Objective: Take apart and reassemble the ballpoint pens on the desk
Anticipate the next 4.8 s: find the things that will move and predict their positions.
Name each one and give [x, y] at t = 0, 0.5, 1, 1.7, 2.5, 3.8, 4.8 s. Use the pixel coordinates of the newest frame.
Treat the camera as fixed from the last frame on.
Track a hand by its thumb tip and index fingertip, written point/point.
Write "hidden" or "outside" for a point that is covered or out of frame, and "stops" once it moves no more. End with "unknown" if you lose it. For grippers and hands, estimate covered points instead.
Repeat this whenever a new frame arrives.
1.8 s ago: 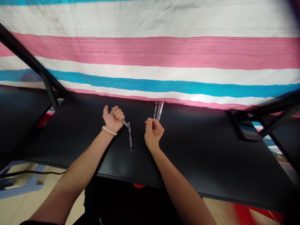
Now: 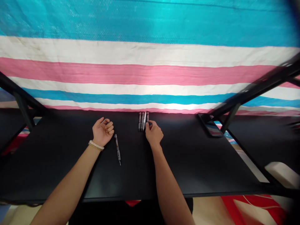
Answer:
gray ballpoint pen: [118, 149] [118, 149] [118, 149] [118, 149] [118, 147] [122, 129] [120, 128]
right hand: [148, 123]/[148, 122] [147, 124]/[148, 123] [149, 125]/[148, 123] [149, 125]/[148, 123] [117, 161]/[119, 160] [126, 134]/[125, 127] [127, 133]/[124, 132]

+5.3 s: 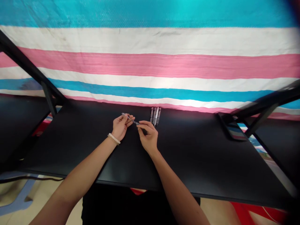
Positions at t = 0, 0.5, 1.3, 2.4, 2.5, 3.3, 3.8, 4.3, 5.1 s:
left hand: [128, 113]/[129, 115] [120, 110]/[122, 113] [124, 111]/[126, 113] [130, 114]/[130, 116] stops
right hand: [139, 127]/[137, 124] [145, 123]/[142, 124] [142, 124]/[140, 124] [140, 126]/[141, 123] [140, 126]/[140, 124] [139, 127]/[138, 127] [141, 125]/[139, 126] [139, 126]/[139, 126] [140, 126]/[136, 131]

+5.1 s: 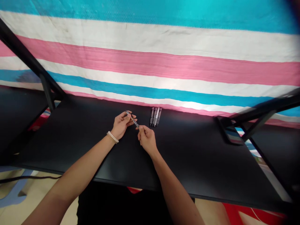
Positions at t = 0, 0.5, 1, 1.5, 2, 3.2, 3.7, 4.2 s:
gray ballpoint pen: [134, 121] [125, 124] [122, 124] [122, 124] [122, 124] [166, 119] [164, 117] [163, 117]
left hand: [132, 114]/[132, 113] [116, 108]/[120, 121] [115, 109]/[116, 121] [113, 109]/[115, 121] [112, 109]/[115, 121] [136, 118]/[137, 120] [139, 121]/[137, 122] [139, 121]/[137, 122]
right hand: [140, 125]/[136, 130] [134, 128]/[132, 133] [152, 126]/[145, 133] [150, 126]/[144, 134] [148, 126]/[144, 137] [167, 123]/[164, 122] [166, 122]/[163, 123] [165, 122]/[163, 121]

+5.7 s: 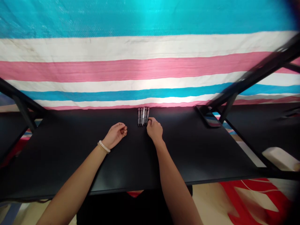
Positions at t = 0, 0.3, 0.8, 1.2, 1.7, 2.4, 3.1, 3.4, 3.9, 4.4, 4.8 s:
gray ballpoint pen: [148, 116] [148, 116] [148, 116] [148, 113] [147, 112] [146, 114] [125, 151] stops
gray ballpoint pen: [146, 116] [146, 116] [146, 116] hidden hidden hidden [122, 149] stops
white ballpoint pen: [143, 116] [143, 116] [143, 116] [143, 111] [142, 112] [141, 114] [119, 151] [118, 149] [119, 148] [118, 152] [119, 156]
gray ballpoint pen: [141, 117] [141, 117] [141, 117] [141, 117] hidden hidden [116, 152] [115, 151] [115, 150] [114, 153] [115, 158]
gray ballpoint pen: [139, 117] [139, 117] [139, 117] [139, 117] hidden hidden [112, 153] [110, 153] [110, 153] [108, 160] [109, 165]
left hand: [126, 125]/[124, 126] [126, 125]/[124, 126] [126, 124]/[124, 126] [125, 125]/[123, 126] [125, 125]/[123, 126] [125, 125]/[123, 128] [113, 120]/[113, 123] [108, 118]/[108, 121] [111, 118]/[109, 121] stops
right hand: [150, 121]/[148, 119] [150, 121]/[149, 119] [142, 120]/[148, 114] [135, 121]/[142, 111] [137, 117]/[139, 109] [137, 122]/[139, 114] [115, 168]/[115, 153] [113, 168]/[114, 152] [111, 168]/[113, 152] [110, 172]/[114, 156] [106, 173]/[107, 162]

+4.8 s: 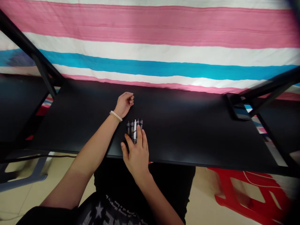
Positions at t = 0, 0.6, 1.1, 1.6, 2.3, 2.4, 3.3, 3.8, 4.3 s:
gray ballpoint pen: [141, 127] [141, 130] [150, 138] [152, 120] [139, 101] [139, 101] [139, 100] [139, 100] [148, 100]
gray ballpoint pen: [138, 126] [138, 135] stops
left hand: [134, 93]/[131, 97] [134, 93]/[131, 97] [134, 94]/[130, 98] [136, 94]/[135, 96] [133, 93]/[133, 94] [133, 93]/[132, 94] [132, 93]/[131, 95] [132, 93]/[131, 95] [120, 91]/[121, 91]
right hand: [124, 143]/[125, 134] [139, 140]/[138, 133] [146, 140]/[146, 137] [153, 127]/[152, 126] [144, 105]/[143, 114] [144, 105]/[141, 111] [145, 104]/[144, 100] [143, 105]/[144, 99] [153, 99]/[149, 101]

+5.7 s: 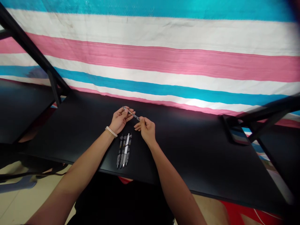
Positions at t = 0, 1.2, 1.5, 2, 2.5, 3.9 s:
gray ballpoint pen: [134, 116] [131, 117] [122, 119] [118, 118] [120, 119] [150, 125]
left hand: [128, 109]/[128, 109] [122, 105]/[125, 109] [113, 106]/[115, 113] [106, 107]/[111, 111] [107, 105]/[113, 110] [126, 111]/[127, 110]
right hand: [140, 117]/[137, 118] [135, 121]/[132, 122] [140, 118]/[137, 120] [145, 116]/[140, 121] [145, 116]/[140, 121] [141, 141]/[140, 137]

